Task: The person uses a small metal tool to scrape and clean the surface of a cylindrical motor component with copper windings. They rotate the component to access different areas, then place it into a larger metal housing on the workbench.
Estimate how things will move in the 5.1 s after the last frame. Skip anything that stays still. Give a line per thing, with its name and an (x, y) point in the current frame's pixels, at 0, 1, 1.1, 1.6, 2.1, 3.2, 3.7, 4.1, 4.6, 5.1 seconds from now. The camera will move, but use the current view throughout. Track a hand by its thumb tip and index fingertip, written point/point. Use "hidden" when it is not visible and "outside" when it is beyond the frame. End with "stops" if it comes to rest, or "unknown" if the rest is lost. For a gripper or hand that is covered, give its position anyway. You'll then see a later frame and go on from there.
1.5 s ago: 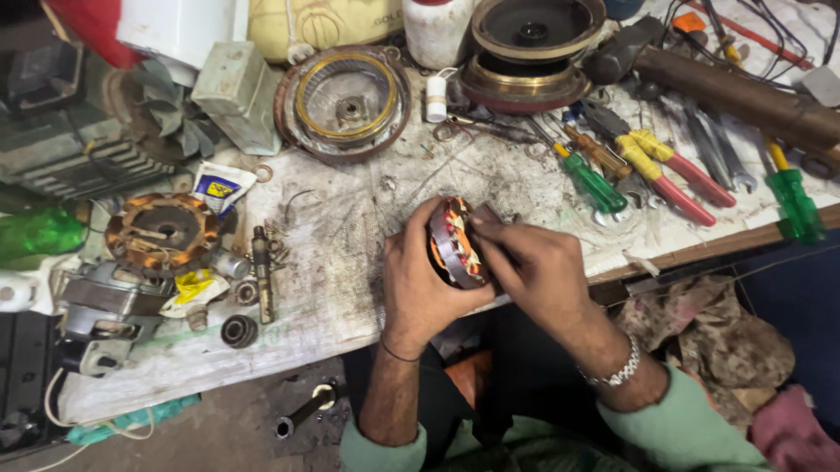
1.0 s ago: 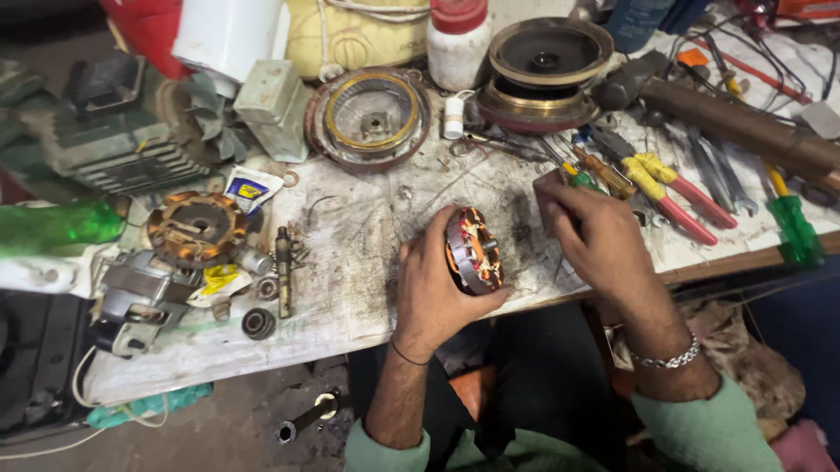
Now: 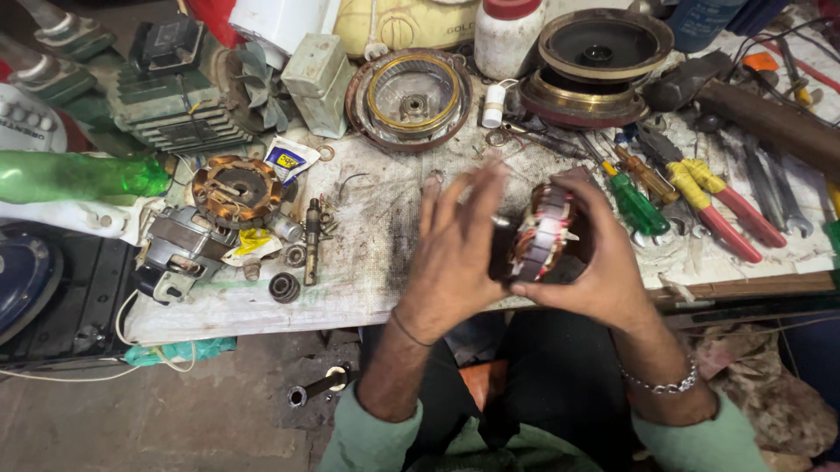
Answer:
copper-wound motor stator with shaft: (542, 235) (581, 229) (581, 230) (585, 231) (590, 232) (606, 229) (604, 229) (605, 228) (599, 240) (565, 261)
round metal housing with gold ring: (413, 96) (413, 96) (413, 96) (414, 96) (410, 106) (440, 195) stops
reddish-brown round motor cover: (407, 109) (407, 109) (407, 109) (407, 109) (407, 109) (400, 103) (383, 73) (429, 124) (417, 112) (467, 142)
left hand: (527, 281)/(488, 166) (428, 137)/(441, 138) (426, 129)/(441, 135) (413, 120)/(423, 132) (410, 124)/(423, 134) (384, 124)/(357, 135) (377, 103)/(361, 100) (386, 181)/(385, 165) (385, 183)/(367, 175) (431, 215)/(407, 210)
right hand: (519, 294)/(558, 178) (535, 274)/(626, 192) (536, 272)/(629, 195) (539, 271)/(633, 198) (543, 267)/(639, 196) (556, 259)/(662, 198) (554, 258)/(658, 196) (554, 258)/(659, 197) (541, 270)/(663, 205) (508, 286)/(632, 218)

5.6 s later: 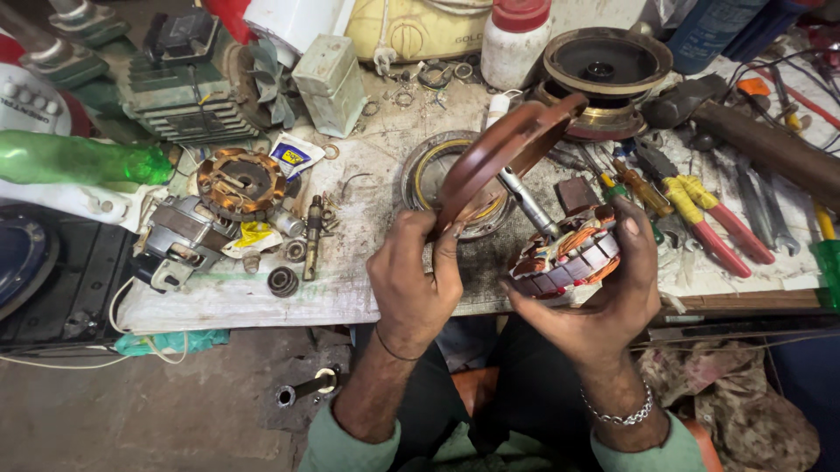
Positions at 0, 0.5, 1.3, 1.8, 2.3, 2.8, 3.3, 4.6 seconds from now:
copper-wound motor stator with shaft: (566, 258) (574, 247) (569, 249) (559, 237) (557, 246) (508, 223) (488, 234) (177, 453)
reddish-brown round motor cover: (505, 157) (536, 180) (533, 209) (536, 215) (530, 227) (489, 210) (479, 227) (184, 464)
left hand: (452, 229)/(436, 220) (469, 251)/(465, 225) (514, 282)/(476, 193) (550, 316)/(492, 192) (543, 297)/(492, 205) (502, 270)/(450, 191) (463, 257)/(439, 204) (144, 455)/(186, 432)
right hand: (510, 285)/(628, 217) (514, 276)/(640, 214) (511, 291)/(624, 216) (509, 293)/(623, 189) (508, 273)/(604, 207) (503, 292)/(600, 168) (537, 210)/(528, 156) (140, 444)/(170, 428)

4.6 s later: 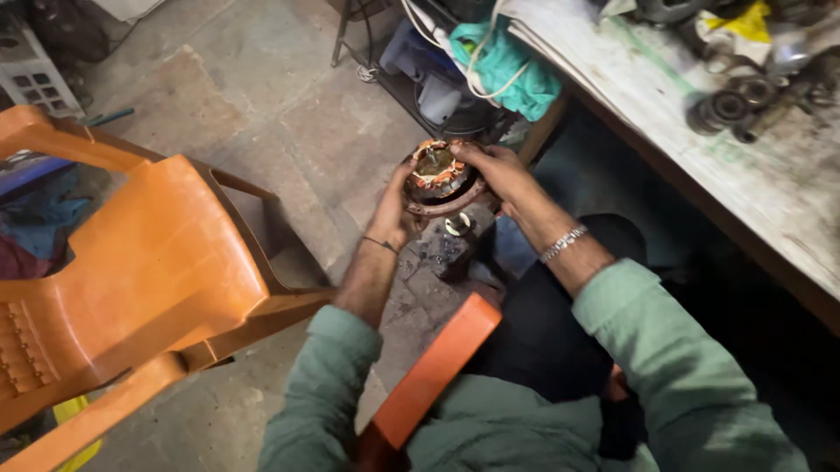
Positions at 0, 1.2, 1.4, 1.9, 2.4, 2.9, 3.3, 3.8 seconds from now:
copper-wound motor stator with shaft: (436, 170) (445, 184) (452, 183) (452, 188) (443, 191) (427, 192) (429, 191) (475, 186)
reddish-brown round motor cover: (444, 186) (447, 188) (453, 188) (454, 192) (444, 194) (430, 192) (433, 189) (477, 187)
dark cylindrical bearing stack: (718, 111) (718, 111) (718, 111) (718, 111) (642, 138) (426, 177) (430, 184) (460, 189)
left hand: (416, 146)/(440, 160) (439, 167)/(420, 155) (474, 188)/(438, 135) (482, 202)/(440, 149) (471, 206)/(427, 153) (459, 203)/(418, 149) (460, 199)/(422, 147) (490, 178)/(469, 155)
right hand: (444, 134)/(446, 145) (437, 162)/(440, 155) (444, 166)/(446, 155) (667, 118)/(710, 92) (611, 159)/(634, 125) (407, 187)/(394, 151) (411, 191)/(399, 156) (805, 307)/outside

